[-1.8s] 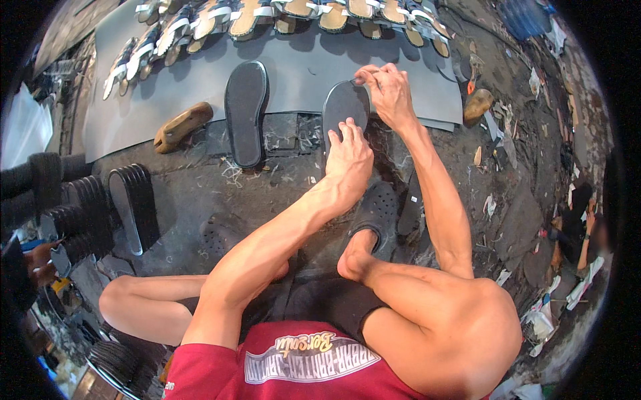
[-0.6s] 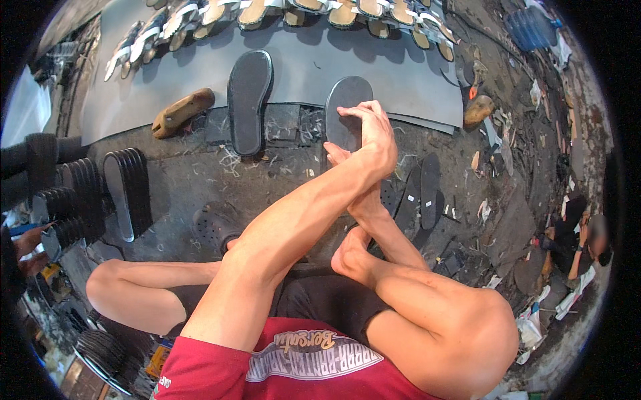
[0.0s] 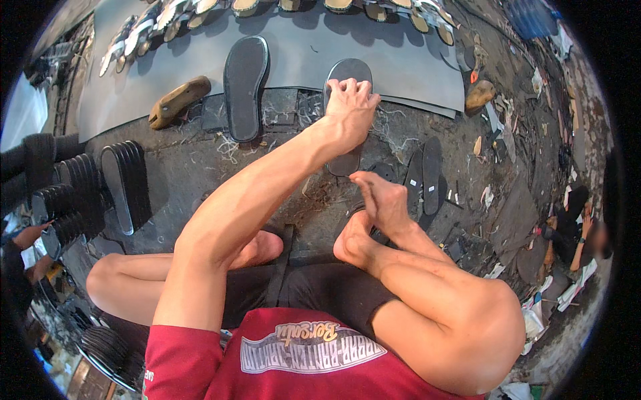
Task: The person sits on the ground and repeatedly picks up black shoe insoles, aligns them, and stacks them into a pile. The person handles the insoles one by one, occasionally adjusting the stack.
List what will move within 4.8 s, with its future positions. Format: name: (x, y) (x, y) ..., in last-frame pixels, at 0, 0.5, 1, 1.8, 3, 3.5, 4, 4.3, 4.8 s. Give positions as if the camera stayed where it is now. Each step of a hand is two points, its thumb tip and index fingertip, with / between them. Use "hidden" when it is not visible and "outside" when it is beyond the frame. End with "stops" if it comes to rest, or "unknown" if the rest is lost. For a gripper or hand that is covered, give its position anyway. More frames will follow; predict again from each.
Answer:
black insole template with white sticker: (347, 112) (347, 112) (345, 104) (358, 105) (354, 114) (344, 106) stops
black sole with glossy rim: hidden hidden (323, 105) (237, 80) stops
left hand: (346, 139)/(368, 98) (339, 145)/(364, 98) (362, 161)/(317, 120) (342, 89)/(339, 60) (345, 88)/(343, 60) (343, 88)/(345, 61) (336, 137)/(345, 101) (357, 138)/(353, 112) (356, 135)/(351, 107)
right hand: (358, 181)/(356, 177) (375, 158)/(372, 157) (331, 142)/(361, 122) (322, 146)/(358, 121) (335, 176)/(357, 147) (335, 176)/(356, 148) (388, 129)/(381, 134) (349, 77)/(342, 93) (329, 65)/(328, 72)

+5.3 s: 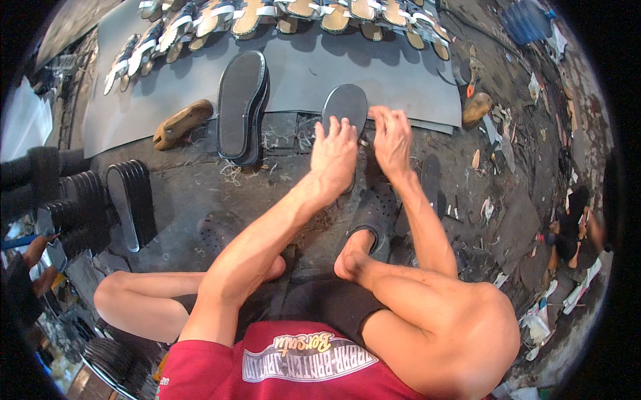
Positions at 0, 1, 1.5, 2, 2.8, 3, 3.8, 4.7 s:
black insole template with white sticker: (344, 120) (344, 120) (344, 120) (344, 120) (366, 125) (352, 133) (356, 130) (339, 130)
black sole with glossy rim: hidden hidden hidden hidden (246, 94) (241, 93) (234, 99) (234, 99)
left hand: (339, 159)/(350, 125) (363, 146)/(363, 118) (338, 169)/(356, 123) (344, 173)/(345, 126) (257, 143)/(226, 107) (275, 131)/(257, 95) (340, 111)/(338, 86) (337, 118)/(355, 101)
right hand: (377, 113)/(374, 111) (331, 188)/(330, 170) (358, 181)/(357, 181) (385, 148)/(377, 151) (343, 159)/(376, 142) (327, 166)/(360, 145) (318, 167)/(354, 142) (336, 196)/(354, 166)

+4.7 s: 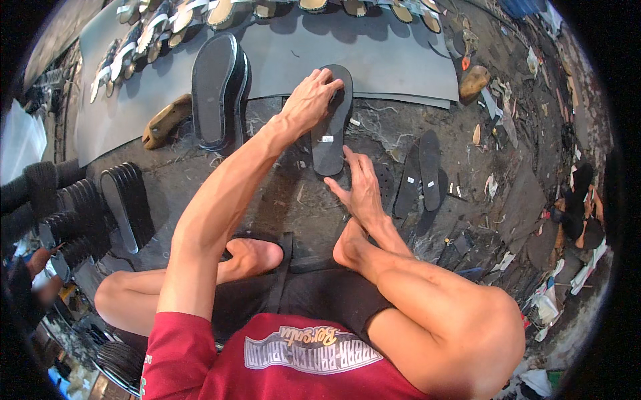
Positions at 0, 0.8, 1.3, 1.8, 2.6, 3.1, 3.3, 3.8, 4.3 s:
black insole template with white sticker: (330, 122) (330, 122) (330, 122) (330, 122) (330, 122) (330, 122) (330, 122) (330, 122) (325, 110)
left hand: (325, 99)/(343, 79) (345, 143)/(340, 113) (353, 141)/(345, 119) (337, 140)/(338, 106) (338, 135)/(348, 99) (348, 133)/(352, 106) (333, 143)/(349, 106) (340, 168)/(319, 107) (345, 165)/(309, 129)
right hand: (330, 179)/(346, 147) (389, 76)/(377, 86) (308, 95)/(310, 99) (363, 70)/(360, 69) (321, 162)/(318, 151) (326, 184)/(321, 170) (337, 188)/(332, 180) (373, 130)/(369, 133) (319, 145)/(348, 127)

